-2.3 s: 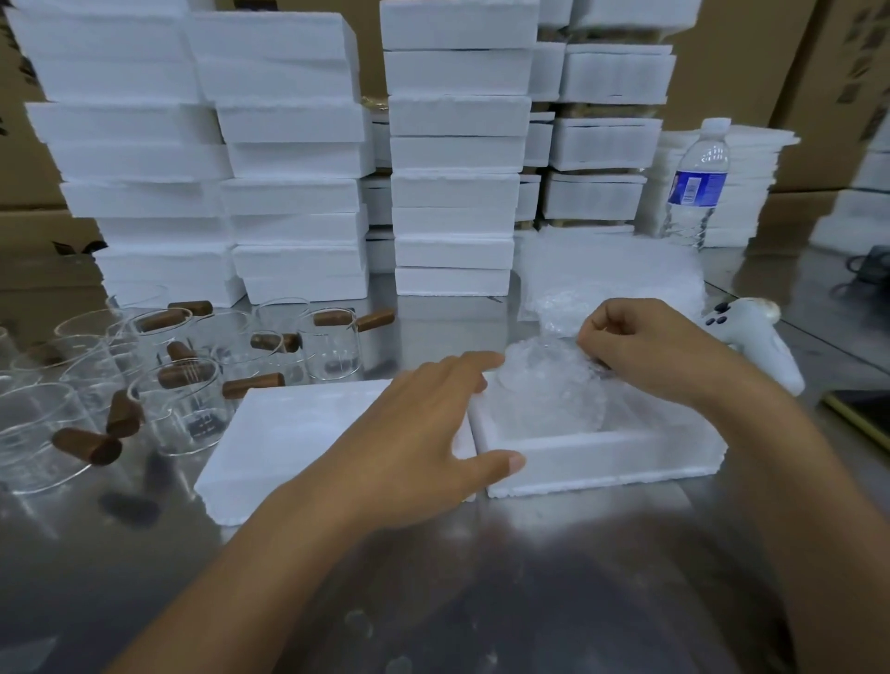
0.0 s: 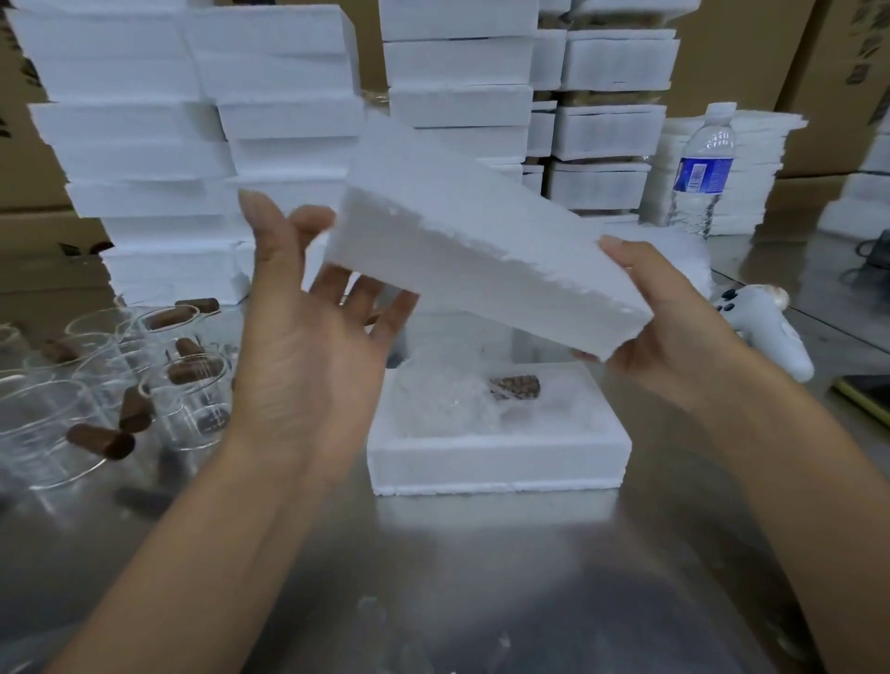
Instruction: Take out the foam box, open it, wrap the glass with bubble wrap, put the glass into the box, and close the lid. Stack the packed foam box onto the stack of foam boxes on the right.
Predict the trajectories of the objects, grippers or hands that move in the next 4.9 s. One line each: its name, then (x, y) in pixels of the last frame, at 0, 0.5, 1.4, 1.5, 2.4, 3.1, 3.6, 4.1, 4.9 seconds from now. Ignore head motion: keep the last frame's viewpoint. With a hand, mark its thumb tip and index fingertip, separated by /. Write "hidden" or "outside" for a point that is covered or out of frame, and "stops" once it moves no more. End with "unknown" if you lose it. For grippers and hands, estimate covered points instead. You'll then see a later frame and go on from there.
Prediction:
white foam box base: (498, 434) (498, 434) (498, 434) (498, 434) (487, 389) (453, 322) (456, 300) stops
white foam box lid: (484, 243) (504, 342) (510, 374) (505, 372) (495, 328) (456, 282) (459, 263) stops
left hand: (262, 197)/(342, 219) (353, 287)/(367, 295) (385, 323)/(392, 328) (375, 287)/(383, 309) (348, 336)/(326, 269) (356, 358)/(346, 305) (426, 465)/(425, 392) unknown
right hand: (590, 241)/(567, 258) (580, 304)/(564, 330) (567, 342)/(550, 351) (562, 338)/(550, 356) (487, 384)/(523, 302) (447, 312)/(467, 256) (465, 300)/(465, 238) unknown

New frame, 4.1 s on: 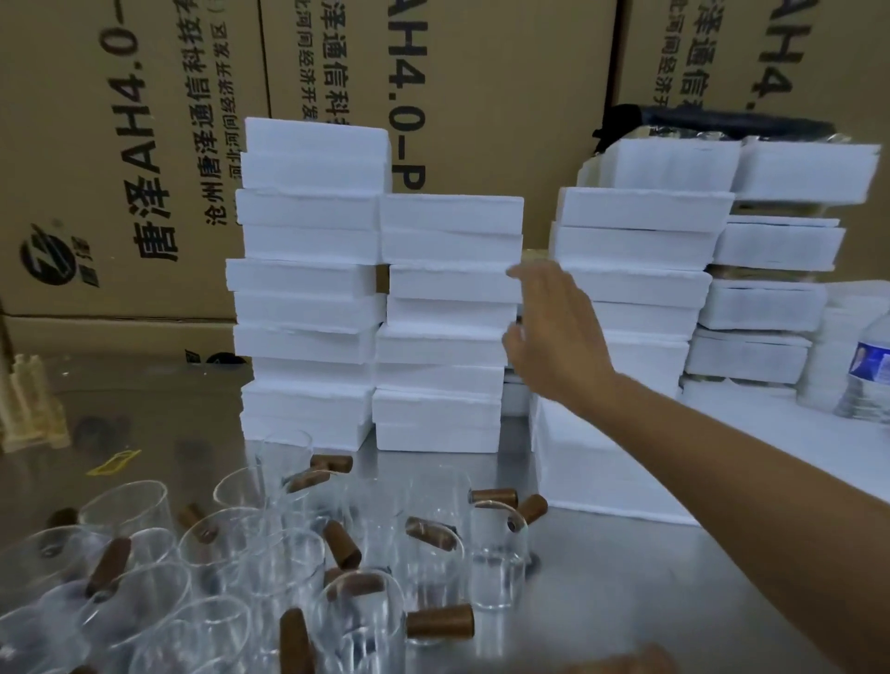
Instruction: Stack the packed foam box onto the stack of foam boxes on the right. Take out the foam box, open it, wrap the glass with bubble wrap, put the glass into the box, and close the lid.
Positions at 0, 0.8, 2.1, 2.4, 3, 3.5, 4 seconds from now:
white foam box base: (452, 249) hidden hidden outside outside outside outside
white foam box lid: (451, 214) hidden hidden (858, 548) (821, 590) (782, 570) (876, 578)

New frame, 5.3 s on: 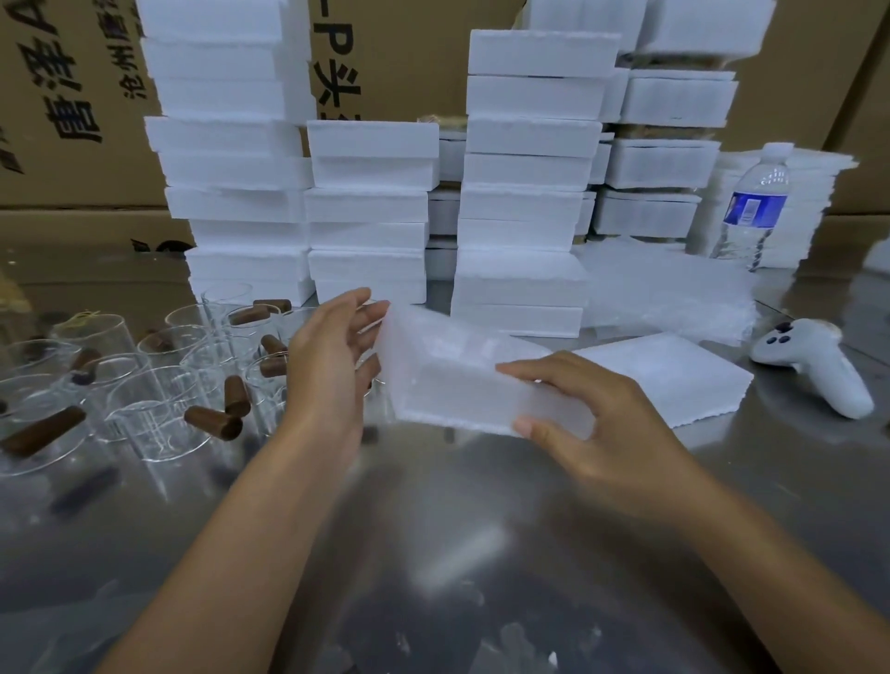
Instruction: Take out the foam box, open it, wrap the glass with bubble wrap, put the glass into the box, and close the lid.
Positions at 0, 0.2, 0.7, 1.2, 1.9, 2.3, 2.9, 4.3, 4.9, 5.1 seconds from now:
white foam box base: (665, 378) (665, 378) (673, 391) (666, 424) stops
white foam box lid: (480, 375) (482, 423) (501, 428) (460, 451) stops
glass cup with wooden handle: (401, 346) (401, 346) (401, 346) (401, 346) (405, 351) (416, 279) (394, 307) (404, 309) (365, 285) (332, 281)
bubble wrap sheet: hidden hidden hidden hidden hidden hidden (648, 279) (656, 289) (565, 216) (478, 350)
left hand: (357, 294)/(374, 285) (393, 313)/(405, 301) (532, 464)/(542, 400) (498, 379)/(508, 365) (346, 301)/(366, 293) (401, 274)/(364, 251) (364, 274)/(398, 271) (377, 277)/(406, 276) (318, 249)/(372, 256) (286, 243)/(349, 246)
right hand: (513, 418)/(496, 367) (510, 450)/(486, 373) (624, 349)/(629, 390) (606, 308)/(608, 296) (445, 334)/(435, 340) (457, 295)/(455, 307) (654, 285)/(655, 277) (705, 325)/(699, 327) (566, 169)/(554, 157) (493, 326)/(479, 331)

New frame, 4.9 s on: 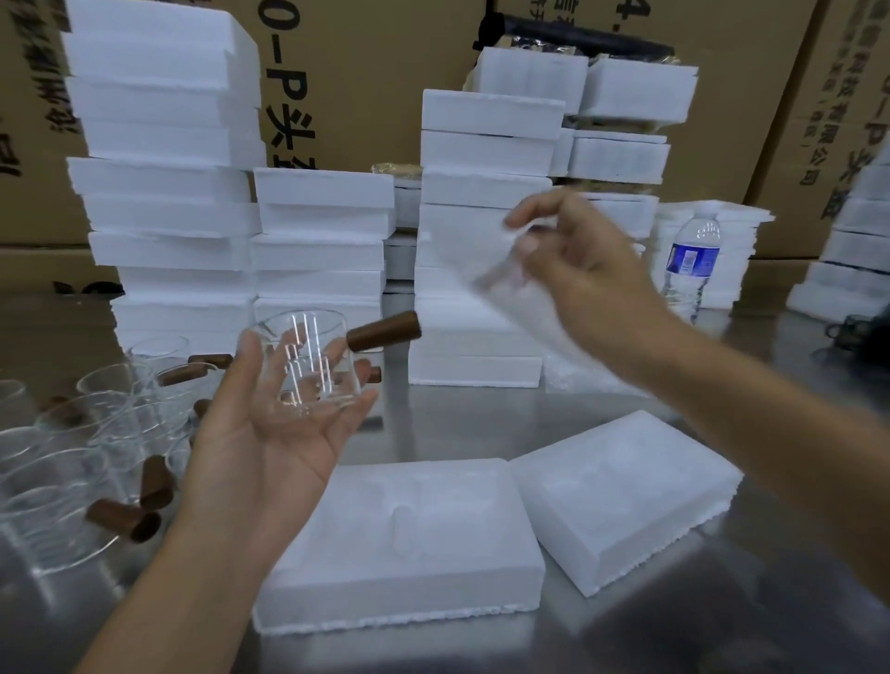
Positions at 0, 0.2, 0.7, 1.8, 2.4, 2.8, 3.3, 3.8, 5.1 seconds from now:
glass cup with wooden handle: (309, 359) (271, 355) (400, 402) (610, 283) (654, 256) (562, 336) (532, 359) (520, 377) (557, 339)
bubble wrap sheet: (521, 292) (434, 436) (475, 471) (490, 479) (475, 400) (453, 377) (486, 373) (527, 375) (571, 376)
left hand: (253, 324)/(318, 324) (214, 319)/(293, 313) (402, 383)/(401, 360) (583, 492)/(572, 466) (462, 363)/(478, 385) (417, 305)/(427, 306) (469, 295)/(473, 295) (491, 296)/(503, 294) (548, 358)/(494, 326)
right hand: (521, 237)/(508, 228) (451, 400)/(435, 409) (535, 375)/(538, 314) (616, 328)/(596, 336) (632, 311)/(607, 307) (598, 347)/(587, 338) (570, 362)/(554, 353) (551, 386)/(534, 390) unknown

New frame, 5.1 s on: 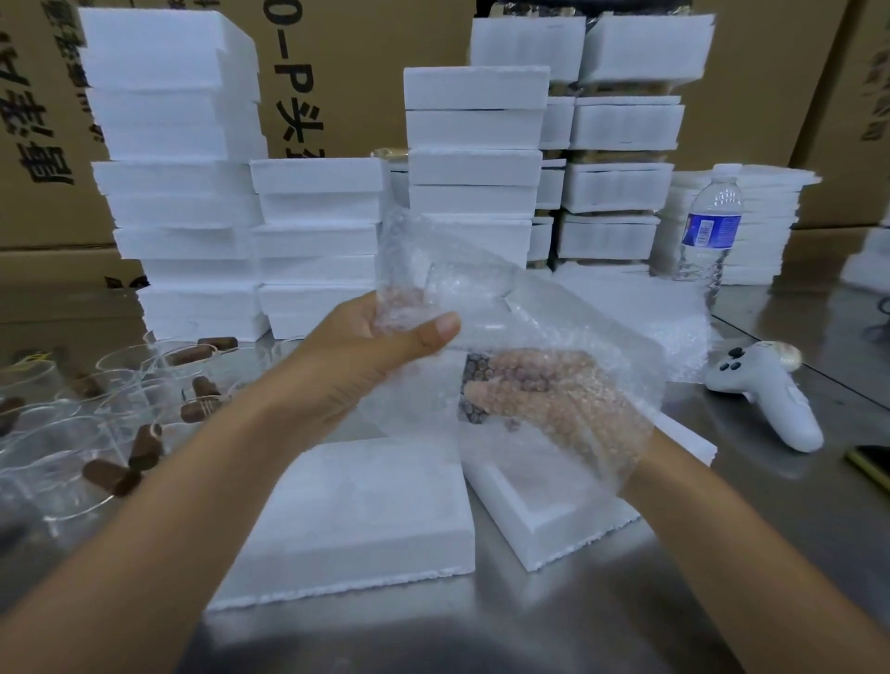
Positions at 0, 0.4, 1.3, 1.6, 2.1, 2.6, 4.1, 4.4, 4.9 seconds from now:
glass cup with wooden handle: (466, 306) (431, 322) (393, 352) (422, 369) (435, 379) (449, 382) (432, 392) (434, 397) (426, 375)
bubble wrap sheet: (508, 347) (489, 341) (453, 291) (490, 296) (472, 311) (463, 348) (435, 382) (437, 390) (439, 372)
left hand: (468, 326)/(445, 300) (407, 318)/(441, 303) (430, 339)/(411, 307) (455, 374)/(421, 312) (473, 385)/(466, 346) (509, 416)/(478, 333) (505, 425)/(429, 314) (507, 436)/(450, 310) (475, 382)/(392, 299)

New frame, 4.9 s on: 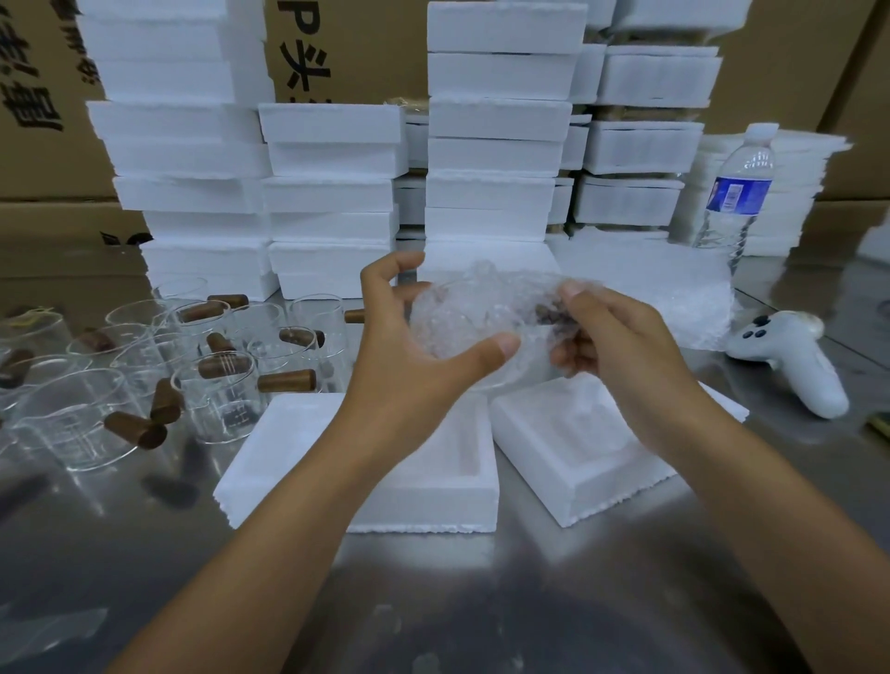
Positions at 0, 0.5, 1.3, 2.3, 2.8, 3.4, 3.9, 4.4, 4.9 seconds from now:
white foam box base: (605, 442) (605, 442) (605, 442) (619, 432) (482, 429) (474, 455) stops
white foam box lid: (362, 463) (362, 463) (362, 463) (402, 429) (285, 220) (505, 293) (490, 354) (485, 363) (484, 374)
glass cup with wooden handle: (473, 327) (608, 382) (561, 401) (575, 384) (432, 383) (436, 383) hidden hidden hidden
bubble wrap sheet: (487, 324) (610, 371) (565, 394) (587, 382) (443, 381) (447, 380) hidden hidden hidden
left hand: (519, 336)/(432, 248) (535, 337)/(537, 328) (487, 369)/(521, 364) (540, 446)/(537, 277) (51, 193)/(56, 150) (357, 244)/(386, 233) (359, 281)/(366, 303) (387, 309)/(394, 314) (396, 316)/(407, 327)
right hand: (557, 282)/(534, 314) (643, 288)/(624, 308) (593, 351)/(597, 369) (674, 368)/(666, 374) (561, 347)/(568, 382) (595, 277)/(583, 285) (574, 302)/(570, 277) (567, 322)/(576, 355) (548, 333)/(535, 351)

